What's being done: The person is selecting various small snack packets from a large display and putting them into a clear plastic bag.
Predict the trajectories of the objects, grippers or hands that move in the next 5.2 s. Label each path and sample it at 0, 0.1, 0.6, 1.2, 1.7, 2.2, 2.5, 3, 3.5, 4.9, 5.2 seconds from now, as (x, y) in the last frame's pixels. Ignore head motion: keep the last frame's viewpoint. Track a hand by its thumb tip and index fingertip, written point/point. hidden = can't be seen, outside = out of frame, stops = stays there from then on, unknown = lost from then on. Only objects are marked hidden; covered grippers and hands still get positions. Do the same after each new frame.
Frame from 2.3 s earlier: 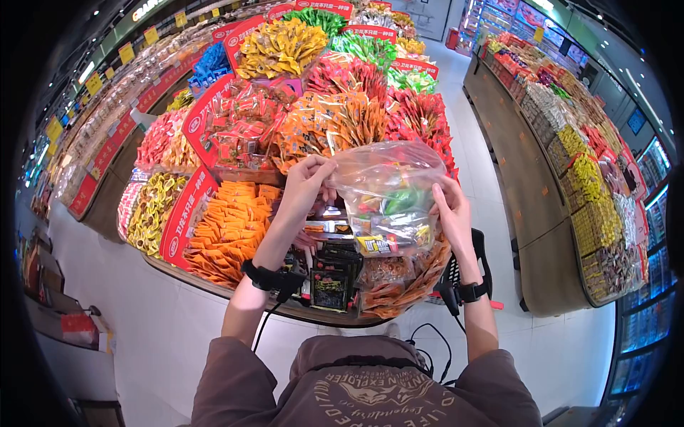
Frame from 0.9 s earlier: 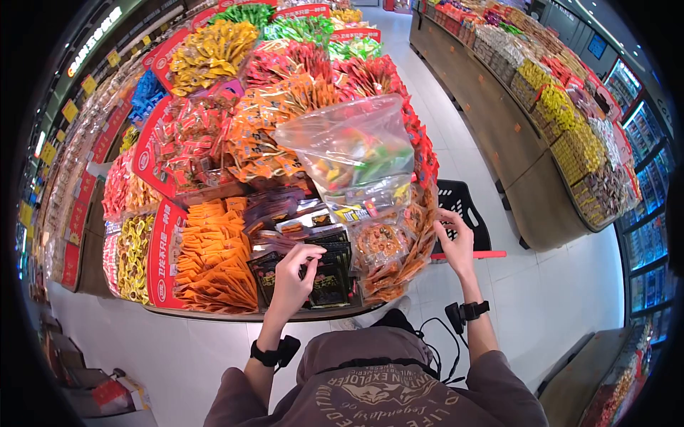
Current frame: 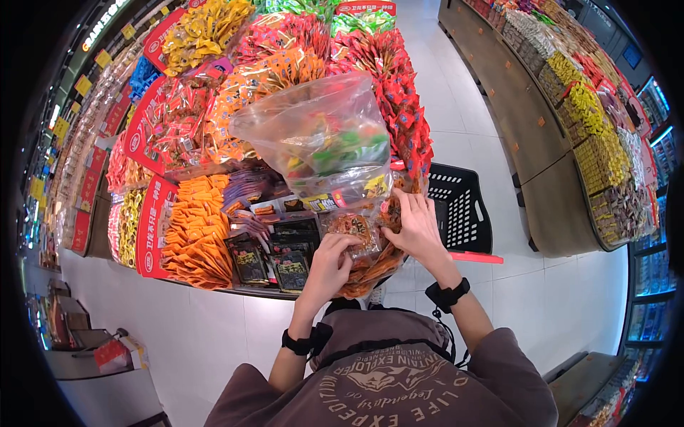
clear lotus root snack packet: (352, 233) (352, 233) (363, 235) (335, 244) (324, 242) (282, 242) (227, 234) (260, 244) (321, 216) (317, 166) (314, 174)
left hand: (350, 250)/(358, 240) (350, 255)/(359, 245) (372, 255)/(364, 230) (344, 248)/(341, 240) (317, 254)/(314, 243) (246, 268)/(251, 256) (178, 268)/(182, 250) (213, 271)/(222, 259) (292, 248)/(301, 230) (272, 212)/(240, 191) (257, 217)/(220, 185)
right hand: (388, 225)/(398, 186) (388, 226)/(397, 189) (384, 233)/(391, 191) (359, 247)/(357, 235) (338, 254)/(339, 250) (275, 251)/(274, 246) (203, 268)/(202, 246) (229, 270)/(234, 244) (311, 245)/(323, 230) (307, 201)/(308, 155) (314, 210)/(317, 156)

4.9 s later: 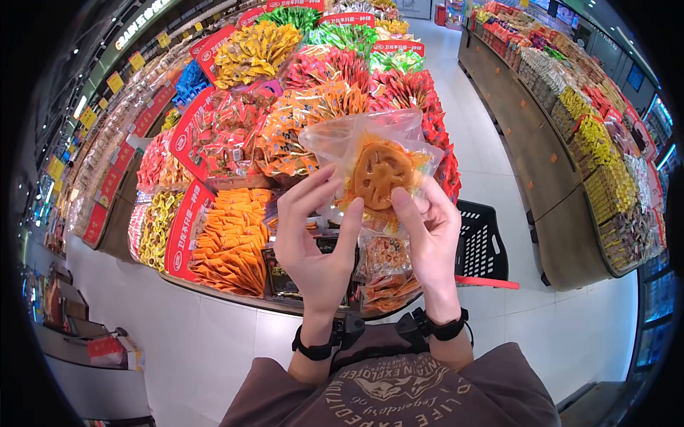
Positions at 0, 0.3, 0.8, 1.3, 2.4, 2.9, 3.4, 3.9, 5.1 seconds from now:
clear lotus root snack packet: (383, 179) (381, 188) (399, 189) (386, 198) (374, 198) (370, 204) (377, 199) (363, 197) (404, 180)
left hand: (362, 204)/(344, 181) (350, 206)/(319, 176) (379, 208)/(364, 180) (368, 206)/(353, 172) (380, 228)/(365, 195) (379, 225)/(361, 196) (376, 219)/(360, 187) (352, 215)/(323, 179) (397, 217)/(406, 203)
right hand: (394, 196)/(394, 164) (399, 203)/(403, 164) (415, 203)/(427, 160) (404, 200)/(425, 158) (404, 201)/(423, 167) (398, 199)/(421, 158) (389, 214)/(412, 166) (375, 212)/(388, 176) (424, 216)/(425, 165)

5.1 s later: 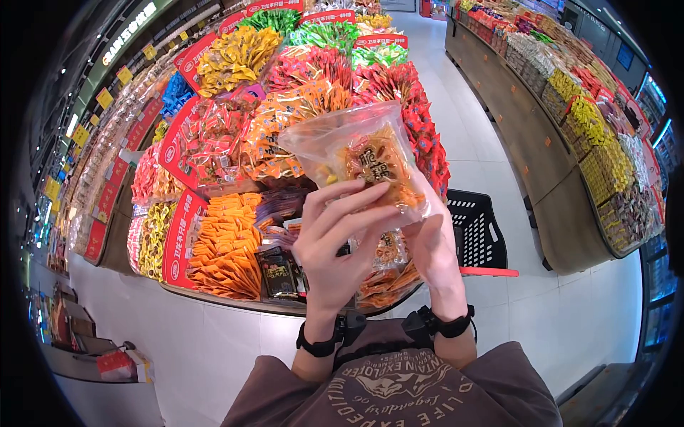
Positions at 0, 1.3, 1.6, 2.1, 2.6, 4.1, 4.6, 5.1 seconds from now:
clear plastic bag of snacks: (342, 149) (342, 149) (342, 149) (342, 149) (342, 149) (358, 182) (361, 182) (356, 185)
clear lotus root snack packet: (378, 173) (373, 188) (370, 189) (359, 190) (376, 234) (335, 145) (326, 148) (334, 184)
left hand: (374, 211)/(380, 197) (357, 191)/(340, 167) (360, 201)/(339, 170) (358, 214)/(328, 174) (363, 243)/(359, 218) (301, 169)/(311, 165) (300, 179)/(309, 174) (306, 159)/(311, 158)
right hand: (400, 209)/(401, 157) (391, 207)/(401, 173) (394, 202)/(404, 169) (382, 204)/(391, 169) (373, 237)/(374, 213) (333, 132)/(334, 119) (336, 128)/(341, 118) (332, 178)/(321, 168)

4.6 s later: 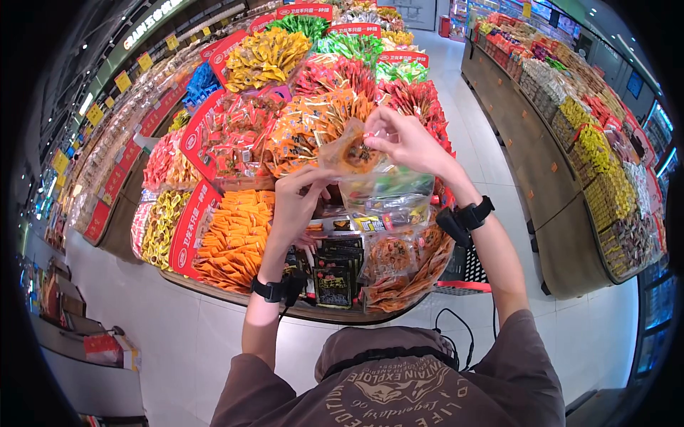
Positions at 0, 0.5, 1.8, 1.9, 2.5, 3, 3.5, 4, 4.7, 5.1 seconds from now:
clear plastic bag of snacks: (387, 187) (380, 190) (380, 166) stops
clear lotus root snack packet: (355, 153) (356, 189) (367, 201) stops
orange dried tofu packet: hidden hidden hidden hidden hidden hidden hidden (316, 142) (313, 126) (280, 122)
left hand: (328, 179)/(337, 175) (336, 160)/(340, 160) (341, 246)/(342, 235) (345, 248)/(345, 236) (338, 256)/(338, 242) (298, 256)/(298, 244) (267, 262)/(267, 251) (250, 269)/(249, 260) (239, 277)/(239, 268) (245, 269)/(245, 261)
right hand: (368, 135)/(372, 125) (357, 182)/(347, 172) (374, 256)/(371, 247) (371, 265)/(364, 250) (357, 263)/(352, 249) (335, 252)/(336, 238) (288, 181)/(297, 153) (299, 156)/(316, 138) (318, 132)/(321, 128) (290, 125)/(292, 117)

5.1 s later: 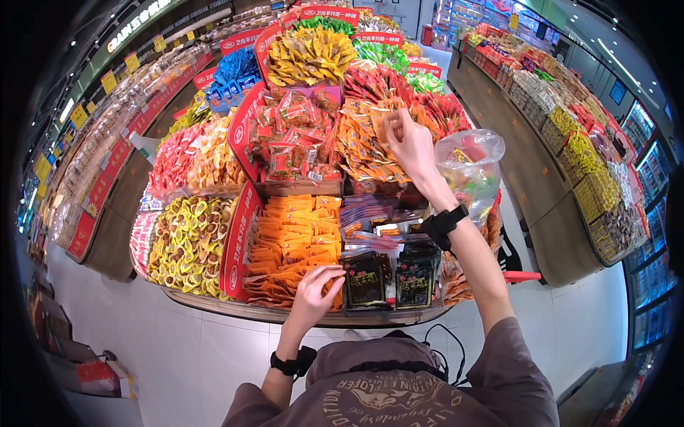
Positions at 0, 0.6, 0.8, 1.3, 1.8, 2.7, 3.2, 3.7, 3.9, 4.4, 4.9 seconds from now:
orange dried tofu packet: (385, 124) (343, 220) (338, 214) (362, 213) (440, 207) (508, 197) (523, 200) (522, 193) (528, 191) (529, 197) (525, 201)
left hand: (343, 281)/(343, 272) (348, 234)/(326, 205) (352, 230)/(343, 212) (357, 214)/(358, 205) (413, 227)/(410, 213) (494, 212)/(490, 203) (511, 211)/(506, 203) (510, 215)/(508, 193) (522, 222)/(526, 195) (516, 212)/(510, 202) (516, 213)/(512, 205)
right hand: (393, 128)/(397, 121) (351, 196)/(350, 180) (358, 188)/(355, 181) (374, 237)/(370, 232) (445, 190)/(439, 186) (520, 201)/(513, 197) (532, 200)/(524, 181) (520, 214)/(516, 191) (522, 213)/(516, 212) (535, 203)/(528, 199) (531, 204)/(524, 186)

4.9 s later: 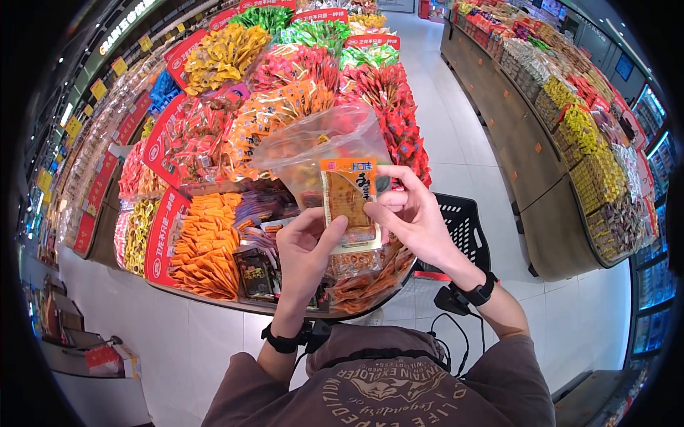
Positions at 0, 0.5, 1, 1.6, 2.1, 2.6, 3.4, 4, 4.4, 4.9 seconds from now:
orange dried tofu packet: (351, 204) (330, 188) (364, 201) (354, 205) (357, 204) (345, 218) (253, 247) (230, 246) (219, 241) (228, 235)
left hand: (341, 221)/(341, 208) (326, 215)/(320, 203) (339, 221)/(322, 196) (337, 221)/(337, 193) (333, 215)/(335, 194) (335, 223)/(323, 198) (242, 239)/(237, 224) (221, 258)/(220, 244) (205, 242)/(208, 232) (217, 247)/(205, 227)
right hand: (370, 207)/(373, 177) (357, 226)/(354, 183) (373, 203)/(368, 179) (380, 213)/(378, 199) (364, 230)/(356, 210) (348, 219)/(354, 195) (269, 258)/(272, 249) (232, 241)/(233, 245) (227, 233)/(230, 231) (234, 223)/(241, 226)

